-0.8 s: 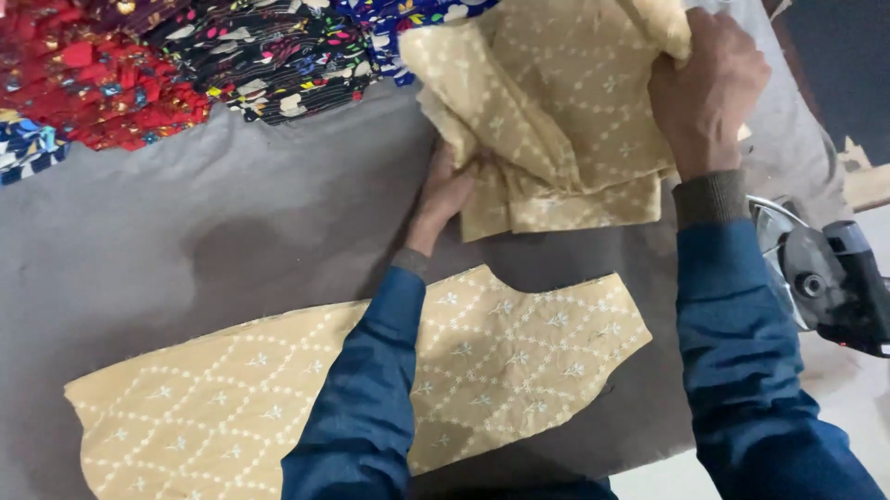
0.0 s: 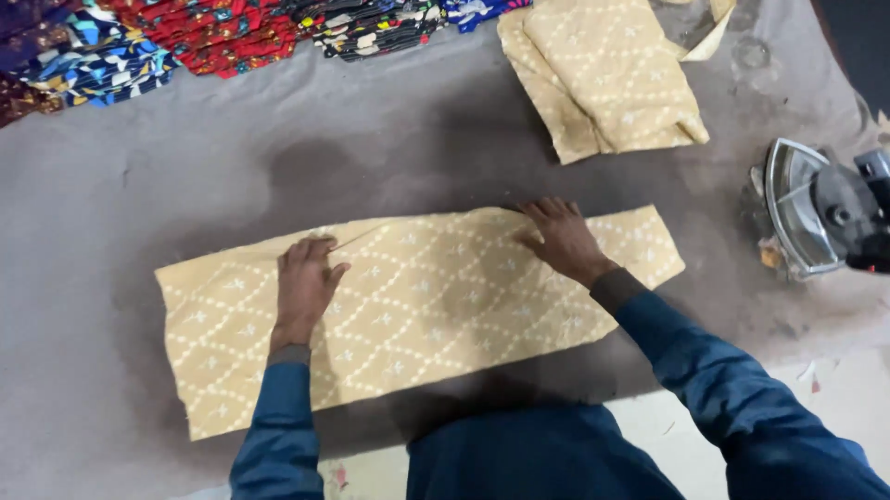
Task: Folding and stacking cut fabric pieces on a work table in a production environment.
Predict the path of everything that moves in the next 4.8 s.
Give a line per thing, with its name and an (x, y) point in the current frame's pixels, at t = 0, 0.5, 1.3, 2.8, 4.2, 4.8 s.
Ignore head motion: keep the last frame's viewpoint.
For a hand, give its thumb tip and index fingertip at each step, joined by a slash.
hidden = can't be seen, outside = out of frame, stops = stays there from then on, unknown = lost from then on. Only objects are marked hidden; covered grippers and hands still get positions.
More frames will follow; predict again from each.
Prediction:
long beige patterned garment panel: (417, 306) (391, 331) (397, 348) (386, 338) (364, 365) (376, 347)
left hand: (350, 267)/(335, 244) (357, 345)/(356, 332) (322, 443)/(308, 443) (288, 415)/(271, 396) (259, 434)/(257, 423) (253, 482)/(234, 464)
right hand: (517, 241)/(520, 207) (526, 294)/(520, 254) (595, 371)/(591, 382) (548, 366)/(553, 337) (462, 420)/(468, 402) (593, 407)/(600, 405)

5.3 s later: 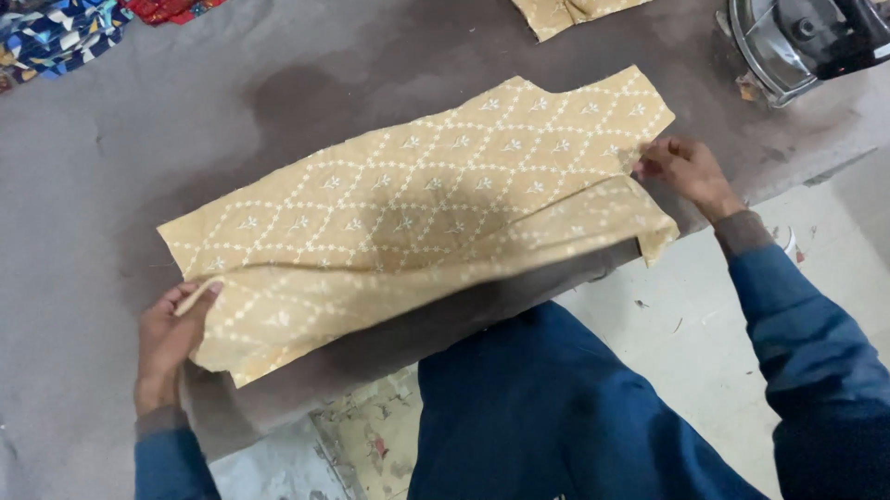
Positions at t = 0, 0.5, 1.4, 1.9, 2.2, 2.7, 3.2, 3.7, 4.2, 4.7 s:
long beige patterned garment panel: (417, 222) (417, 214) (421, 217) (416, 208) (413, 203) (412, 196) (413, 202) (407, 210) (422, 217) (423, 215)
left hand: (217, 292)/(213, 287) (235, 309)/(226, 307) (215, 225)/(204, 246) (218, 236)/(200, 252) (171, 213)/(171, 225) (171, 213)/(169, 221) (185, 231)/(180, 254) (184, 260)/(166, 266) (250, 338)/(217, 375) (251, 351)/(226, 383)
right hand: (650, 158)/(640, 167) (676, 201)/(657, 194) (625, 131)/(636, 138) (634, 116)/(637, 122) (661, 68)/(657, 70) (680, 42)/(674, 46) (647, 90)/(654, 90) (654, 106)/(674, 104) (650, 107)/(667, 122) (660, 118)/(666, 133)

